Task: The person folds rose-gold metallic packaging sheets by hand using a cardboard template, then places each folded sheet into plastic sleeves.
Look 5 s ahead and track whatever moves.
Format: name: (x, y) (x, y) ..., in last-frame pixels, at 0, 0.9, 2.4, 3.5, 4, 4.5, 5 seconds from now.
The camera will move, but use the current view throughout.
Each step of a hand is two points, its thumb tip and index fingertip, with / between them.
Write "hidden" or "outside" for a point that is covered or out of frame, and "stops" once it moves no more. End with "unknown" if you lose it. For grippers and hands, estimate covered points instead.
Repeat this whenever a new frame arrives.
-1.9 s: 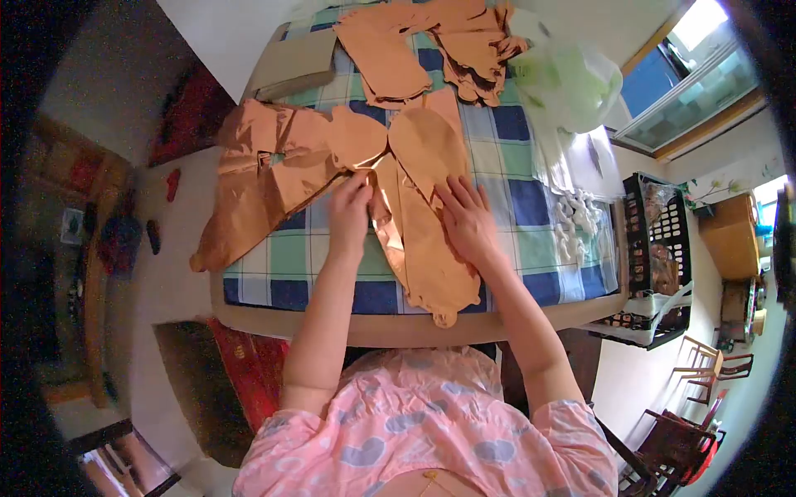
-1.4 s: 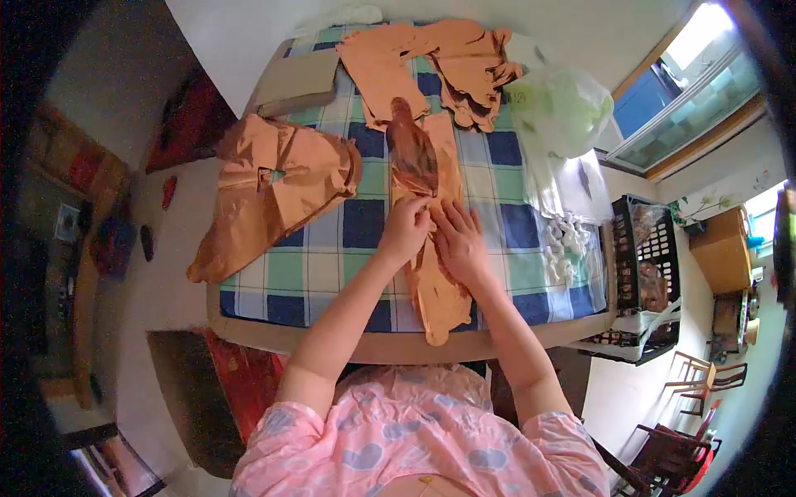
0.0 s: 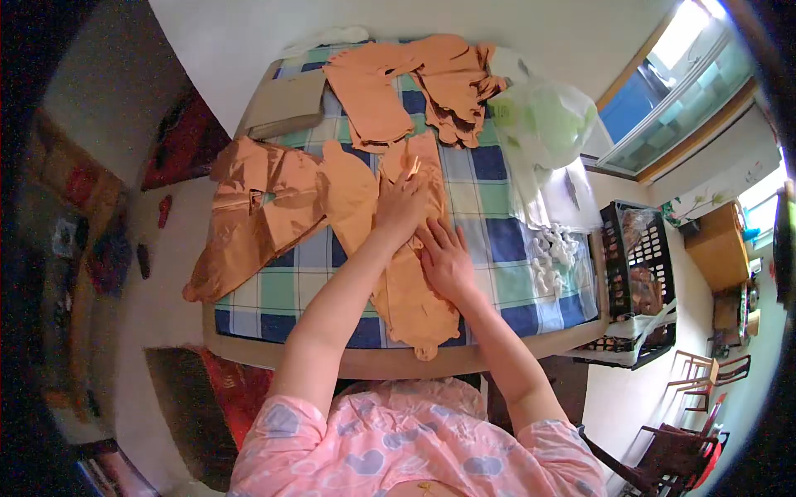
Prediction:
left hand: (423, 199)/(421, 180) (373, 176)/(366, 162) (415, 227)/(403, 199) (402, 312)/(405, 265) (386, 327)/(393, 308) (383, 216)/(380, 196) (392, 324)/(387, 272)
right hand: (426, 250)/(422, 227) (425, 214)/(423, 192) (422, 196)/(424, 171) (414, 205)/(420, 181) stops

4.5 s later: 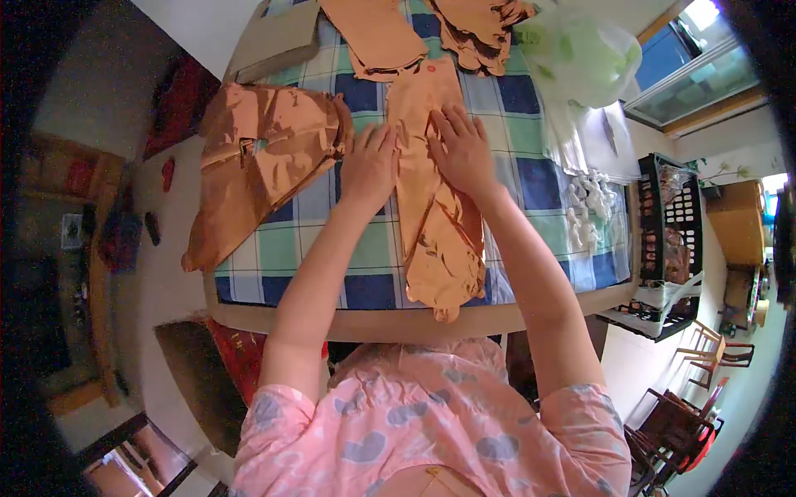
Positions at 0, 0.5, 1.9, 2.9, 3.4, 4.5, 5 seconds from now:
rose-gold foil balloon sheet: (434, 186) (434, 189) (427, 165) (431, 174) (428, 212) (428, 212) (430, 136)
gray-brown cardboard template: (277, 39) (277, 39) (277, 39) (269, 41) (394, 159) (430, 204) (429, 200)
left hand: (395, 155)/(390, 131) (408, 282)/(400, 222) (434, 166)/(423, 131) (433, 174)/(421, 146) (328, 191)/(326, 178) (421, 227)/(424, 195) (418, 226)/(422, 194)
right hand: (433, 138)/(438, 112) (433, 138)/(438, 111) (443, 126)/(438, 120) (300, 44)/(293, 40) (466, 199)/(459, 185) (474, 212)/(470, 187) (451, 105)/(463, 104)

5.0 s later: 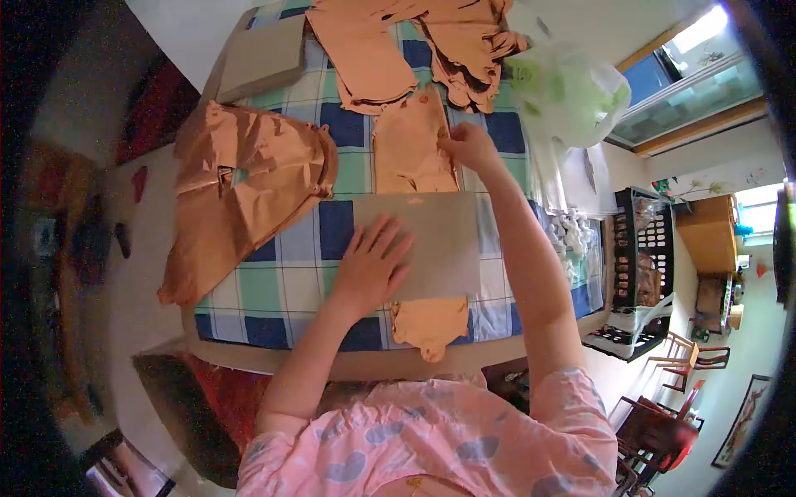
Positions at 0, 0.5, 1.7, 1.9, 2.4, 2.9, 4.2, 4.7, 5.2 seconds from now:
rose-gold foil balloon sheet: (415, 174) (423, 173) (430, 275) (430, 267) (435, 277) (434, 276) (427, 210) (428, 214) (422, 215)
gray-brown cardboard template: (417, 246) (418, 256) (423, 261) (423, 261) (423, 261) (419, 256) (464, 230) (435, 321) (435, 326)
left hand: (404, 270)/(408, 237) (404, 271)/(409, 239) (408, 221)/(409, 193) (415, 235)/(411, 203) (417, 235)/(415, 203) (429, 241)/(427, 207) (419, 192)/(408, 161) (421, 192)/(410, 157) (414, 186)/(407, 160)
right hand: (438, 141)/(449, 140) (458, 152)/(458, 145) (421, 232)/(412, 205) (438, 215)/(432, 196) (477, 339)/(464, 325) (461, 257)/(470, 249) (513, 240)/(519, 238) (500, 320)/(503, 315) (439, 199)/(435, 173)

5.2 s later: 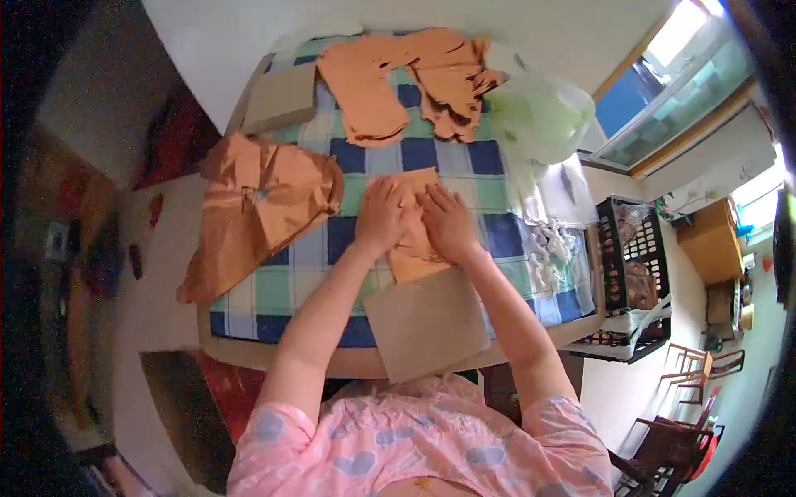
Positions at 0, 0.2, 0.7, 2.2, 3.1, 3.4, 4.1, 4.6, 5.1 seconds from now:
rose-gold foil balloon sheet: (413, 226) (411, 226) (412, 224) (413, 224) (410, 202) (408, 202) (409, 201) (430, 263) (429, 266)
gray-brown cardboard template: (428, 324) (428, 324) (428, 324) (425, 323) (424, 279) (424, 280) (426, 280) (426, 287) (423, 278)
left hand: (407, 204)/(400, 183) (377, 216)/(387, 203) (394, 224)/(405, 212) (396, 257)/(407, 230) (381, 227)/(382, 205) (391, 218)/(380, 215) (399, 218)/(395, 214) (400, 256)/(407, 250) (398, 255)/(407, 245)
right hand: (429, 215)/(424, 193) (426, 216)/(422, 193) (426, 215)/(422, 192) (467, 304)/(481, 295) (418, 276)/(415, 250) (417, 277)/(414, 250) (428, 277)/(425, 250) (428, 284)/(426, 260) (418, 249)/(415, 221)

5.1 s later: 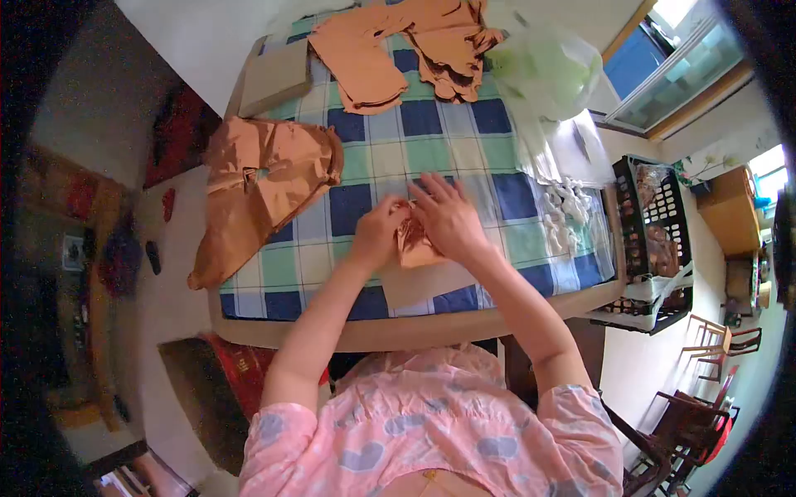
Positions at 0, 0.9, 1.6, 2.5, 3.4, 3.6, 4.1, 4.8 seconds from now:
left hand: (403, 221)/(412, 211) (398, 205)/(381, 199) (404, 241)/(397, 253) (408, 230)/(397, 247) (404, 234)/(400, 239) (403, 250)/(398, 262) (417, 285)/(414, 260) (415, 288)/(412, 262)
right hand: (423, 213)/(417, 184) (425, 224)/(418, 198) (415, 232)/(408, 204) (416, 234)/(407, 210) (419, 238)/(402, 218) (421, 236)/(402, 219) (419, 237)/(403, 217) (431, 294)/(412, 266)

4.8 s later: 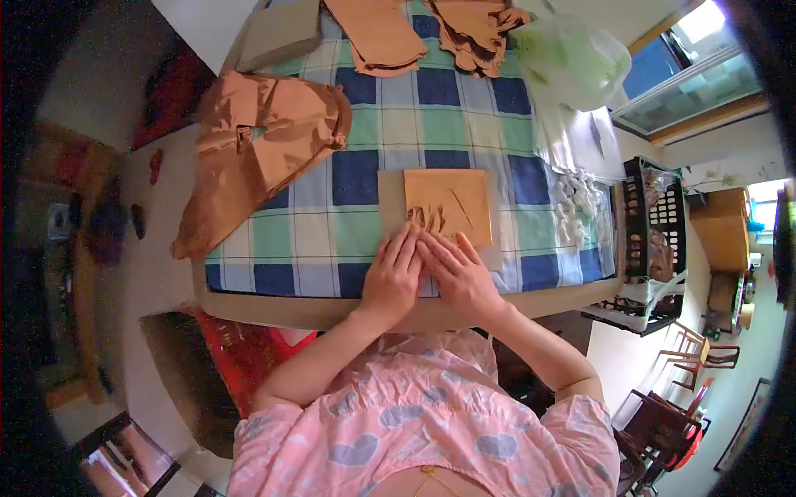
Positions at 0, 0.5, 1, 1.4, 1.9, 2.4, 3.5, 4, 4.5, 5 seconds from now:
gray-brown cardboard template: (439, 221) (439, 221) (439, 221) (439, 221) (440, 219) (442, 219) (526, 301) (475, 153) (452, 215) (452, 215)
left hand: (419, 268)/(419, 240) (421, 267)/(424, 235) (423, 262)/(424, 236) (445, 207)/(442, 173) (446, 209)/(442, 172) (449, 211)/(447, 176) (447, 211)/(444, 172) (446, 213)/(443, 176) (441, 210)/(440, 173) (396, 243)/(396, 210)
right hand: (438, 275)/(421, 244) (499, 283)/(487, 255) (457, 210)/(458, 180) (459, 206)/(460, 179) (499, 184)/(506, 174) (493, 173)/(499, 169) (558, 244)/(557, 236) (531, 153)/(533, 144) (469, 196)/(471, 166) (453, 205)/(458, 175)

